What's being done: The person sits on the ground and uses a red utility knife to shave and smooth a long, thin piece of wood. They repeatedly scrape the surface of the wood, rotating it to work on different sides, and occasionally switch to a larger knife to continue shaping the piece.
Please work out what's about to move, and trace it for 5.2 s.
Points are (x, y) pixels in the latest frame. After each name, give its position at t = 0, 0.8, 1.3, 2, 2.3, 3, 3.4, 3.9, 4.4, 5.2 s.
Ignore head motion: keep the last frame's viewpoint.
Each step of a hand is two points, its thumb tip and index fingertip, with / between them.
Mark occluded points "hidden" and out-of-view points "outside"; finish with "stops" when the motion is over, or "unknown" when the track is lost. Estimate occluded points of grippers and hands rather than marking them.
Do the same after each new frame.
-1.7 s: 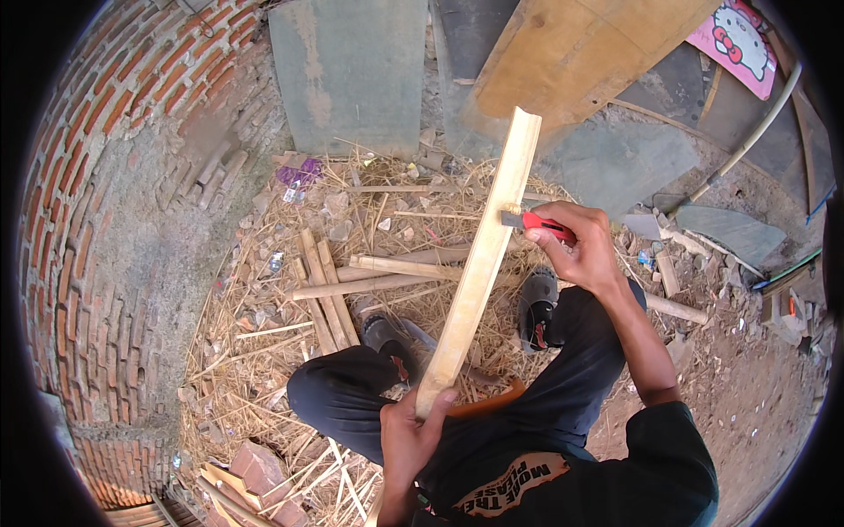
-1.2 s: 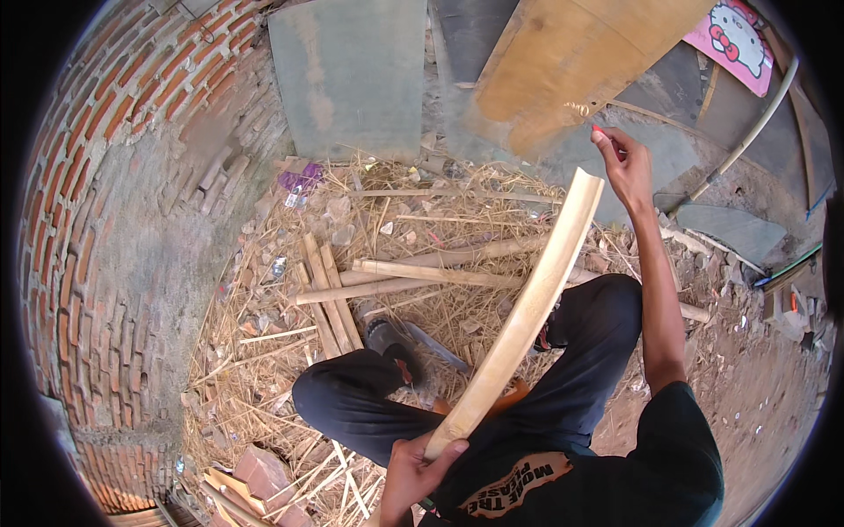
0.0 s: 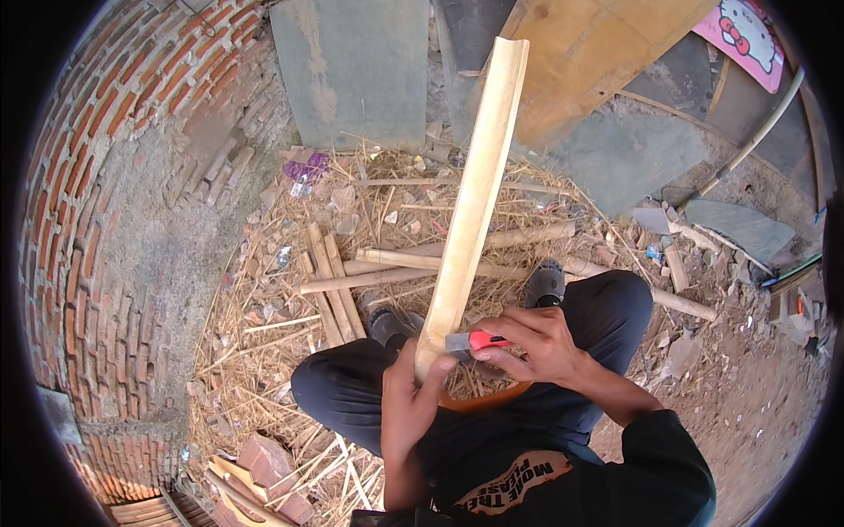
long split bamboo strip: (473, 211) (474, 205) (491, 242) (481, 256) (486, 274) (447, 236) (481, 217) (478, 214) (475, 203) (480, 205)
red utility knife: (481, 340) (468, 343) (544, 240) (530, 240) (558, 182) (541, 227) (472, 349) (466, 358) (462, 365) (457, 362)
left hand: (449, 356)/(442, 352) (457, 350)/(440, 343) (459, 370)/(447, 364) (447, 382)/(436, 379) (453, 398)/(441, 388) (426, 367)/(432, 363) (451, 363)/(453, 346) (467, 368)/(463, 354) (474, 373)/(466, 355) (474, 363)/(461, 349)
right hand: (479, 356)/(481, 328) (469, 354)/(469, 330) (525, 257)/(532, 237) (520, 251)/(523, 231) (546, 185)/(551, 174) (530, 241)/(538, 230) (468, 363)/(469, 338) (465, 372)/(463, 347) (462, 377)/(460, 351) (464, 370)/(461, 350)

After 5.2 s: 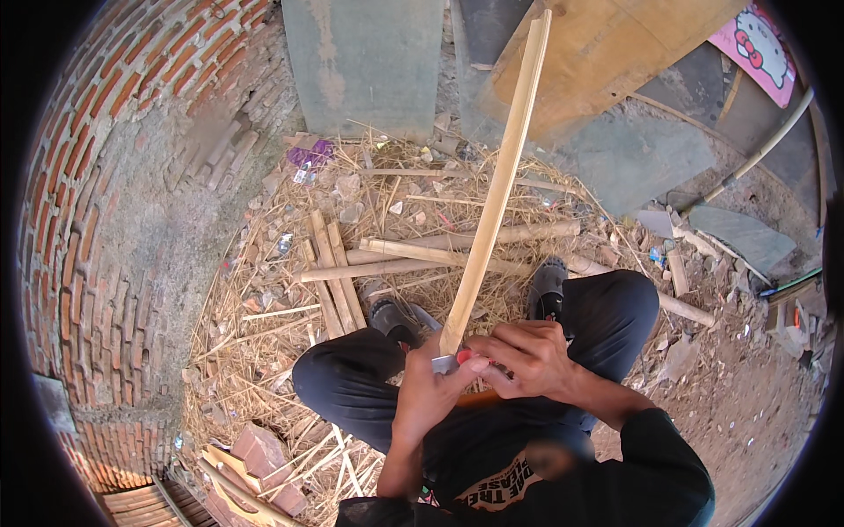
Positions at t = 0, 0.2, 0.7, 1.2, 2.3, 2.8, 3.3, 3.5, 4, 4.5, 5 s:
long split bamboo strip: (497, 198) (498, 196) (519, 250) (506, 270) (502, 219) (499, 211) (507, 234) (500, 252) (510, 294) (419, 255) (467, 230)
red utility knife: (468, 357) (469, 356) (574, 229) (592, 187) (481, 346) (477, 347) (520, 289) (537, 253) (586, 114) (584, 216) (506, 295)
left hand: (485, 358)/(471, 344) (486, 360)/(467, 341) (472, 371)/(462, 361) (459, 384)/(447, 371) (488, 360)/(458, 333) (492, 349)/(461, 331) (474, 357)/(456, 350) (468, 369)/(456, 360) (455, 420)/(447, 408) (410, 378)/(409, 372) (457, 359)/(432, 347)
right hand: (474, 365)/(473, 345) (474, 362)/(477, 343) (560, 237)/(570, 218) (579, 195)/(586, 179) (481, 359)/(481, 335) (486, 355)/(481, 335) (518, 293)/(523, 272) (531, 262)/(534, 243) (574, 121)/(580, 122) (582, 220)/(592, 211) (500, 311)/(504, 288)

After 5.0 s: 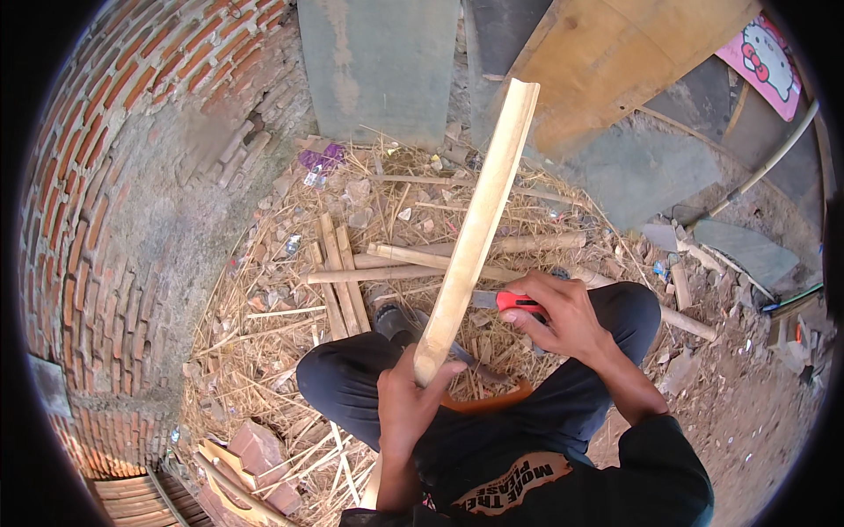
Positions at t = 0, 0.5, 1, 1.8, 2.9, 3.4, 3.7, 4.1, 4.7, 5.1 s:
long split bamboo strip: (475, 237) (499, 226) (488, 217) (494, 211) (545, 272) (456, 219) (474, 209) (482, 194) (477, 206) (477, 211)
red utility knife: (510, 302) (476, 348) (473, 352) (476, 348) (615, 198) (539, 296) (486, 346) (469, 363) (468, 357) (478, 340)
left hand: (461, 363)/(436, 351) (482, 362)/(443, 344) (483, 357)/(448, 344) (471, 354)/(449, 342) (481, 394)/(464, 373) (446, 363)/(432, 361) (465, 361)/(441, 351) (483, 368)/(455, 340) (487, 360)/(450, 341) (481, 362)/(449, 343)
right hand: (504, 317)/(509, 294) (479, 359)/(477, 334) (475, 365)/(473, 339) (477, 360)/(477, 334) (593, 216)/(595, 210) (522, 305)/(530, 284) (480, 361)/(485, 333) (469, 375)/(469, 349) (475, 367)/(472, 341) (486, 333)/(491, 311)

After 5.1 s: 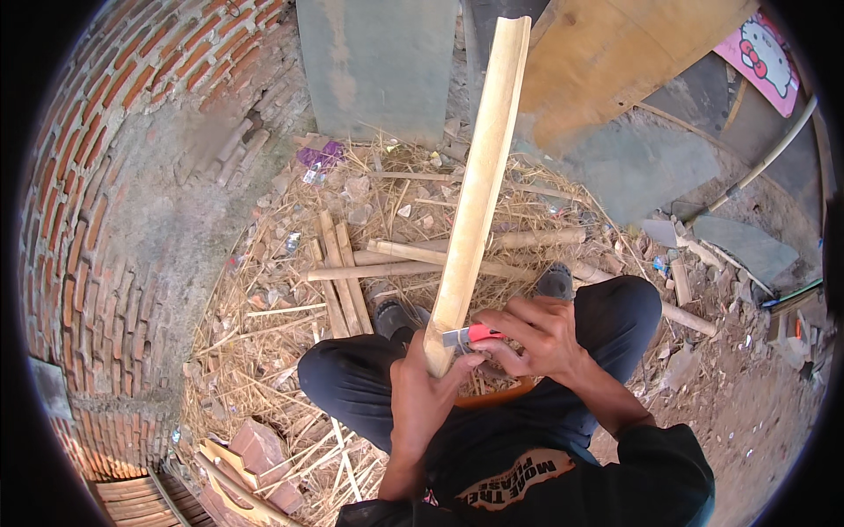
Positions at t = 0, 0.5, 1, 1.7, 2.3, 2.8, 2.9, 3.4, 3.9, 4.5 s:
long split bamboo strip: (476, 204) (490, 245) (498, 222) (503, 220) (513, 223) (516, 278) (512, 282) (491, 315) (492, 224) (525, 207)
red utility knife: (480, 333) (569, 231) (482, 347) (489, 338) (513, 319) (588, 214) (588, 208) (620, 166) (542, 290) (495, 350)
left hand: (483, 355)/(450, 337) (473, 377)/(436, 366) (485, 356)/(448, 343) (478, 347)/(450, 340) (473, 355)/(453, 352) (470, 390)/(451, 382) (469, 394)/(449, 386) (452, 412)/(436, 410) (465, 346)/(449, 339) (508, 361)/(483, 328)
right hand: (487, 327)/(492, 304) (555, 238)/(562, 229) (479, 359)/(483, 336) (484, 349)/(490, 326) (512, 318)/(519, 300) (572, 222)/(577, 209) (577, 211)/(582, 199) (620, 164)/(625, 169) (531, 301)/(536, 278) (490, 364)/(492, 336)

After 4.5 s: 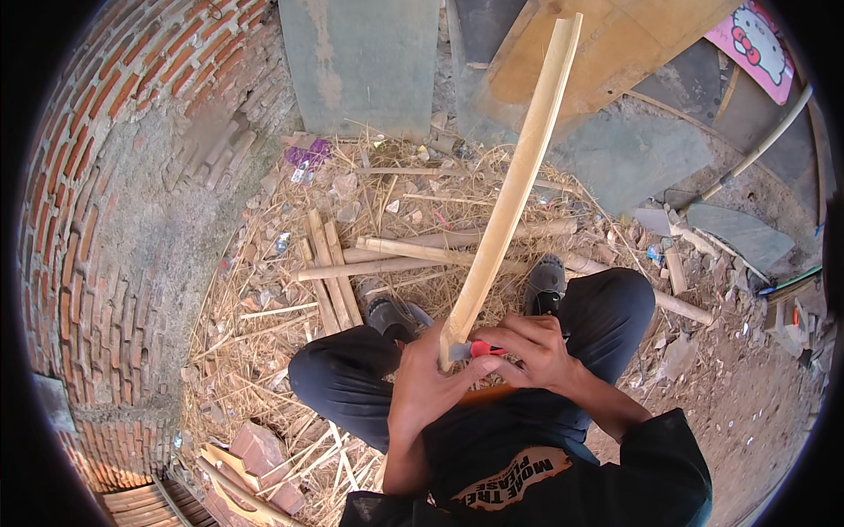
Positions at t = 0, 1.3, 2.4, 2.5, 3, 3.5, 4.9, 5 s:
long split bamboo strip: (510, 202) (505, 253) (486, 219) (491, 218) (502, 219) (517, 238) (491, 216) (496, 217)
red utility knife: (483, 349) (543, 255) (479, 340) (474, 345) (483, 335) (541, 270) (501, 325) (490, 335)
left hand: (496, 360)/(470, 327) (461, 365)/(451, 361) (484, 359)/(441, 338) (487, 356)/(446, 336) (484, 345)/(451, 334) (476, 358)/(453, 350) (474, 347)/(442, 339) (478, 346)/(444, 338)
right hand: (478, 363)/(479, 335) (535, 267)/(541, 243) (474, 354)/(477, 330) (472, 357)/(474, 333) (482, 346)/(482, 323) (519, 292)/(525, 272) (492, 338)/(495, 318) (484, 347)/(486, 327)

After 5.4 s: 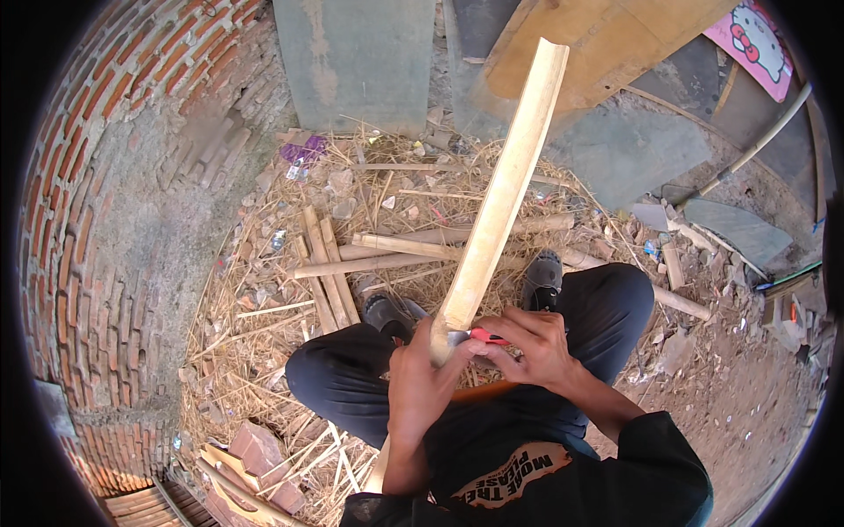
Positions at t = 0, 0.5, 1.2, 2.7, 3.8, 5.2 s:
long split bamboo strip: (498, 211) (499, 227) (500, 213) (494, 233) (485, 218) (498, 248)
red utility knife: (483, 336) (524, 275) (494, 322) (523, 267) (508, 298) (548, 225)
left hand: (481, 340)/(453, 328) (474, 352)/(459, 341) (475, 349)/(454, 336) (462, 362)/(450, 351) (459, 344)/(439, 336) (461, 364)/(449, 361)
right hand: (480, 348)/(481, 326) (514, 287)/(520, 264) (491, 334)/(492, 310) (516, 279)/(521, 258) (503, 308)/(507, 286) (539, 235)/(543, 217)

